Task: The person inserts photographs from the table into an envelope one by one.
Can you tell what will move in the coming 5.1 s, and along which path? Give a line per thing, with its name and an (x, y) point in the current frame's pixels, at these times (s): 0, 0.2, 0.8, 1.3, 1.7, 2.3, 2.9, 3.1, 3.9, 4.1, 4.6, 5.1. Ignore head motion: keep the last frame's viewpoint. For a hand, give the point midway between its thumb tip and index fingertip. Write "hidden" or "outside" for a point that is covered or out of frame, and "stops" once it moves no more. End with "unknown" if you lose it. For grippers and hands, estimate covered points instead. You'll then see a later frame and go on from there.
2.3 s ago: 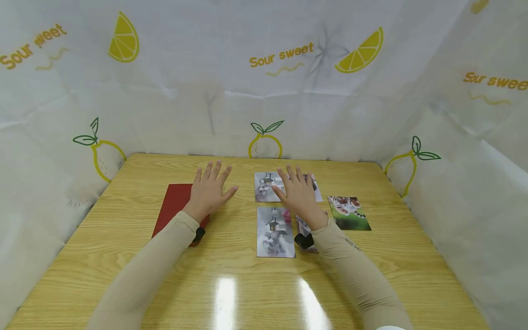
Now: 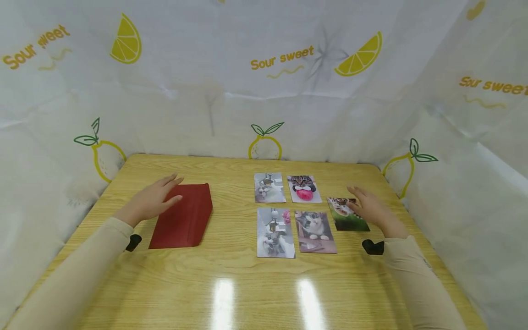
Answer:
red envelope: (183, 215) (183, 215) (183, 216) (183, 216) (183, 216) (186, 216) (198, 215) (203, 214) (224, 214) (226, 214) hidden hidden
left hand: (187, 189) (183, 198) (184, 212) (185, 214) (186, 214) (190, 213) (201, 212) (207, 211) (226, 211) (228, 211) unknown
right hand: (353, 196) (354, 204) (354, 214) stops

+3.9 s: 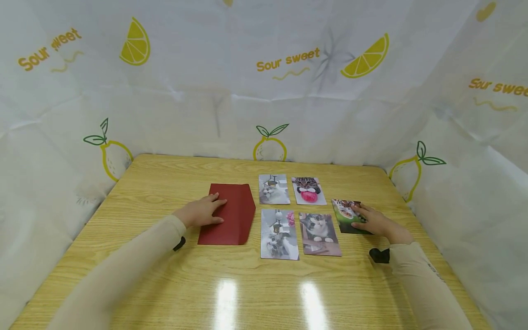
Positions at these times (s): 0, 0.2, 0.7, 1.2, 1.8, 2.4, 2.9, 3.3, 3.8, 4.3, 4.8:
tiger photo with green background: (352, 216) (352, 216) (352, 216) (352, 216) (352, 216) (352, 216) (352, 216) (352, 217) (356, 216) (352, 196) (327, 184)

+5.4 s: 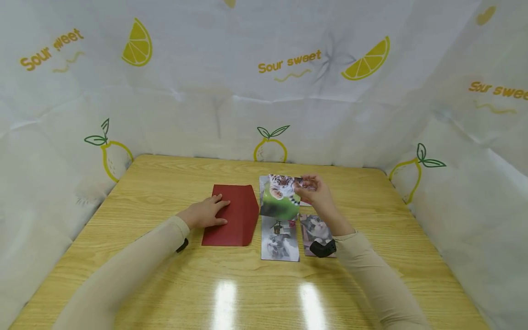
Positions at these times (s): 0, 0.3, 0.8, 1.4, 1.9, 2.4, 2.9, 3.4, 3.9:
tiger photo with green background: (280, 197) (269, 204) (260, 212) (258, 215) (256, 216) (255, 218) stops
right hand: (304, 184) (291, 189) (281, 198) (278, 201) (275, 201) (274, 203) (273, 203) (272, 205) (268, 204)

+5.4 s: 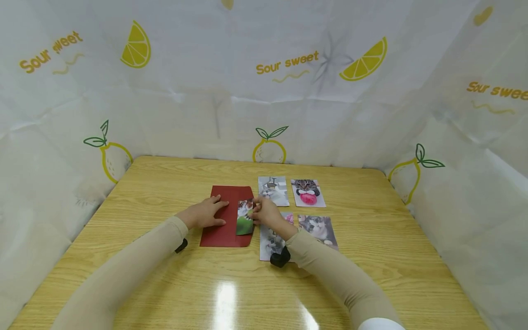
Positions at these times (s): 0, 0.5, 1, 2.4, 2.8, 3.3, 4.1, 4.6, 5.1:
right hand: (257, 209) (255, 208) (252, 209) (245, 211) (244, 212) (244, 213) (263, 196) (311, 199) (336, 214)

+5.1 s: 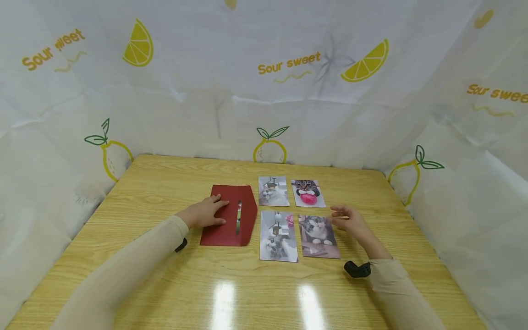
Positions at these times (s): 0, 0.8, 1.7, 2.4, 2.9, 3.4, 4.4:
gray and white cat photo, pinkish tone: (318, 237) (319, 237) (321, 236) (318, 213) (295, 208) (274, 210) (261, 211)
right hand: (336, 214) (334, 225) (338, 222) (340, 197) (317, 195) (298, 198) (281, 198)

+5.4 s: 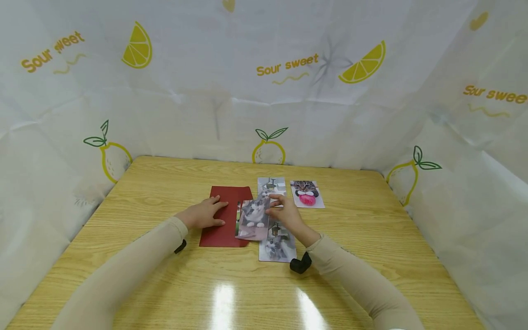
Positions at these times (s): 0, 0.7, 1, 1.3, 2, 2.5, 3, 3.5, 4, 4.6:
gray and white cat photo, pinkish tone: (252, 219) (250, 220) (249, 220) (249, 220) (247, 220) (245, 220) stops
right hand: (273, 204) (270, 205) (268, 205) (266, 206) (263, 208) (261, 207) (259, 207) (257, 208) (254, 208) (252, 208)

